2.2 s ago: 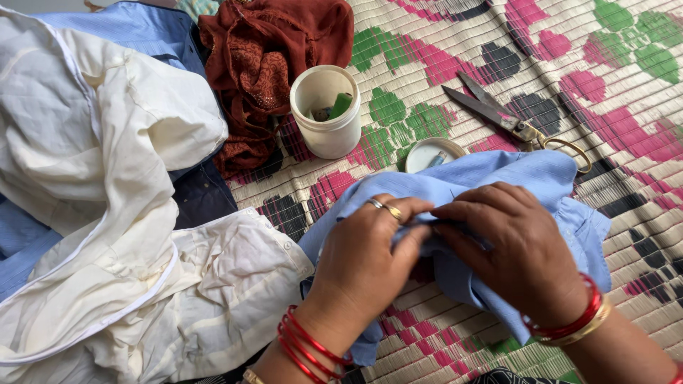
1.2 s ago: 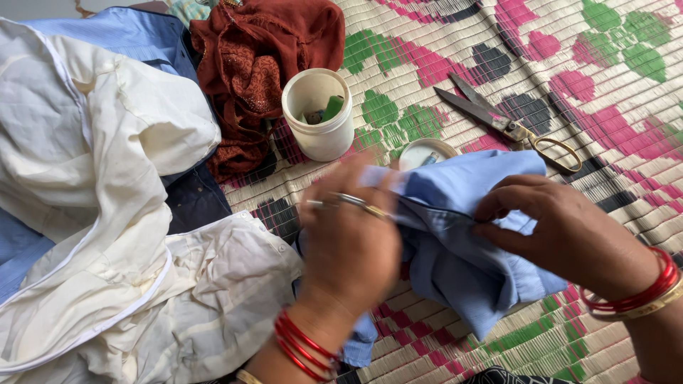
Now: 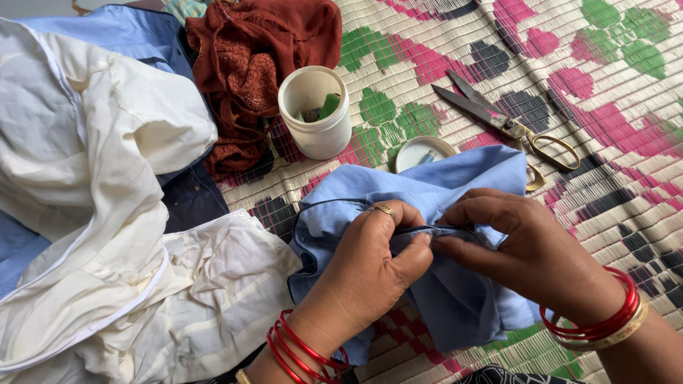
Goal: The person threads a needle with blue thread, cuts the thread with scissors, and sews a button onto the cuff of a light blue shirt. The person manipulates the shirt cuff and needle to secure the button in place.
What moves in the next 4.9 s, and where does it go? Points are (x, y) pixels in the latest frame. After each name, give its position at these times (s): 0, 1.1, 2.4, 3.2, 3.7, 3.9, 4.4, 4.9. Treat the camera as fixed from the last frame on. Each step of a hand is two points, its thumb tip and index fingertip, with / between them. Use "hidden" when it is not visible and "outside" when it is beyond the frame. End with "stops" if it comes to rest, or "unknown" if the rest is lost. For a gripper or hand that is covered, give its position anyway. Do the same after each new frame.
left hand: (427, 240)/(416, 223) (416, 232)/(408, 219) (408, 223)/(415, 206) (418, 237)/(419, 220) (389, 239)/(411, 233) (388, 236)/(409, 238) (412, 251)/(426, 234) (438, 251)/(432, 236)
right hand: (445, 250)/(444, 227) (436, 243)/(437, 225) (453, 227)/(438, 216) (648, 116)/(623, 104) (622, 128)/(594, 128) (516, 200)/(501, 198) (457, 261)/(457, 252) (456, 249)/(459, 246)

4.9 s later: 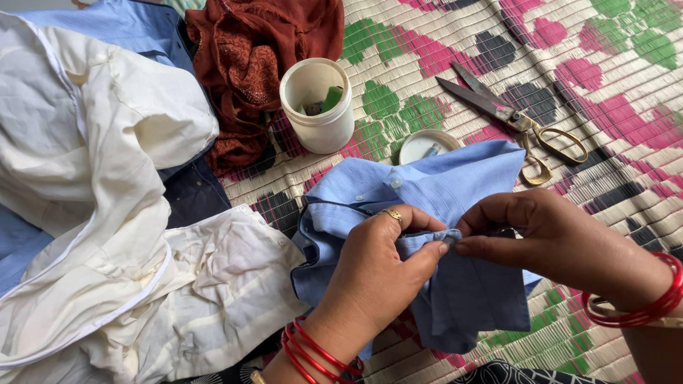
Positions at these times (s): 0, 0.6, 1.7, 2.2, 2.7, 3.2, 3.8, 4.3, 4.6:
left hand: (441, 247)/(436, 232) (437, 260)/(437, 251) (429, 236)/(433, 227) (437, 242)/(439, 233) (428, 241)/(417, 228) (428, 225)/(416, 223) (418, 224)/(407, 224) (414, 220)/(408, 213) (414, 223)/(410, 208)
right hand: (459, 246)/(463, 243) (461, 248)/(458, 248) (453, 225)/(444, 221) (455, 235)/(450, 225) (447, 243)/(446, 236) (448, 232)/(447, 223) (436, 235)/(433, 227) (444, 224)/(433, 218) (451, 213)/(445, 194)

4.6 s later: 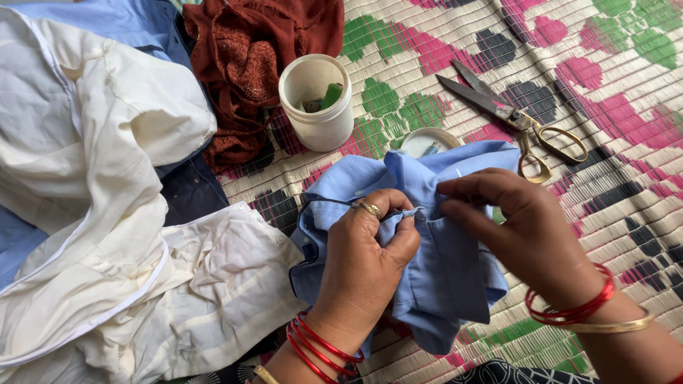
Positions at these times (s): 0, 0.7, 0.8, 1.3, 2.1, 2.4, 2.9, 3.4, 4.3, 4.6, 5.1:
light blue buttoned shirt: (429, 240) (420, 234) (420, 234) (421, 233) (495, 217) (498, 215) (450, 169) (436, 148) (357, 157) (354, 159) (350, 161)
sewing needle with thread: (458, 174) hidden hidden hidden hidden hidden hidden hidden hidden (473, 166) hidden
left hand: (412, 221)/(408, 206) (445, 316)/(444, 298) (446, 323)/(434, 305) (413, 238)/(424, 224) (359, 230)/(333, 196) (371, 257)/(352, 220) (256, 159)/(250, 139) (269, 183)/(272, 163) (401, 206)/(405, 218) (399, 211)/(389, 209) (395, 215)/(409, 195)
right hand: (449, 211)/(443, 191) (449, 221)/(452, 187) (451, 220)/(456, 192) (432, 248)/(435, 210) (645, 112)/(631, 114) (650, 110)/(642, 110) (667, 111)/(665, 105) (643, 129)/(645, 110) (430, 240)/(428, 204) (472, 200)/(456, 177) (442, 234)/(432, 207)

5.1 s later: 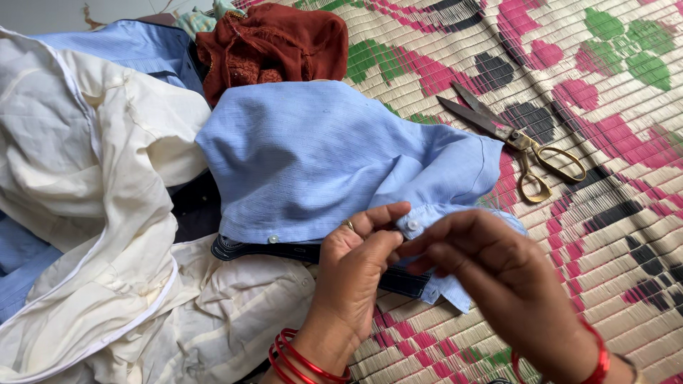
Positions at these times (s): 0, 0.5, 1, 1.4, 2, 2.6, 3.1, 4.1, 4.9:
left hand: (396, 232)/(410, 212) (404, 228)/(405, 211) (413, 233)/(415, 215) (416, 236)/(419, 218) (412, 234)/(413, 217) (414, 237)/(418, 222) (411, 233)/(416, 222) (406, 234)/(417, 218) (412, 235)/(423, 220)
right hand: (442, 251)/(432, 225) (444, 248)/(445, 220) (439, 249)/(430, 223) (434, 243)/(432, 225) (432, 244)/(431, 228) (426, 251)/(430, 228) (421, 259)/(426, 236) (429, 248)/(428, 226) (430, 249)/(431, 220)

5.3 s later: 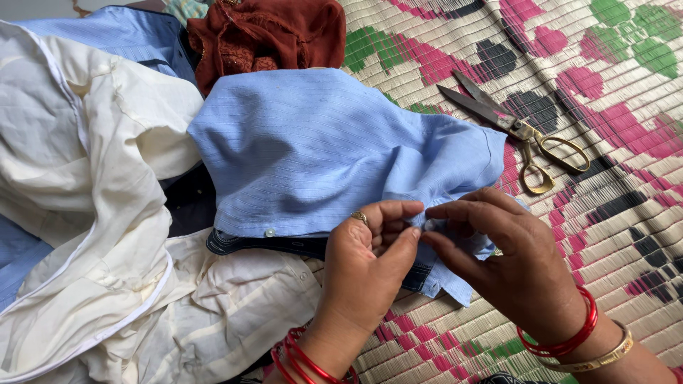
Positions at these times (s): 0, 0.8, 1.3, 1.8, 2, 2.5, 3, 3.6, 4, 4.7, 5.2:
left hand: (417, 229)/(422, 209) (416, 223)/(414, 208) (415, 223)/(406, 205) (413, 224)/(399, 204) (408, 220)/(410, 203) (400, 211)/(401, 203) (383, 204)/(385, 193) (400, 210)/(408, 198) (402, 222)/(399, 208) (402, 216)/(409, 195) (404, 219)/(409, 195)
right hand: (432, 241)/(438, 214) (428, 242)/(438, 216) (429, 241)/(436, 219) (431, 240)/(435, 221) (450, 225)/(448, 206) (456, 237)/(447, 191) (423, 258)/(417, 245) (456, 244)/(454, 227) (449, 229)/(445, 215) (435, 240)/(424, 225) (433, 243)/(419, 231)

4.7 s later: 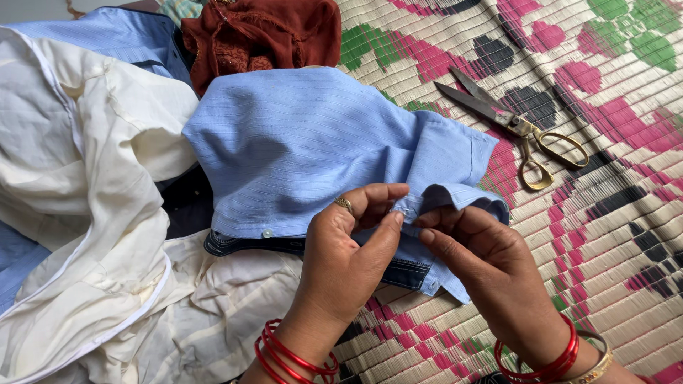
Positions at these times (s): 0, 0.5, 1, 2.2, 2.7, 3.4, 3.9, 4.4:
left hand: (400, 215)/(407, 194) (402, 218)/(407, 194) (402, 218)/(407, 199) (409, 235)/(426, 215) (410, 221)/(410, 205) (397, 210)/(401, 202) (400, 212)/(405, 203) (403, 218)/(412, 206)
right hand: (434, 239)/(422, 224) (431, 242)/(417, 230) (435, 241)/(421, 227) (441, 237)/(425, 232) (438, 237)/(421, 229) (435, 239)/(419, 232) (435, 238)/(419, 241) (436, 238)/(420, 240)

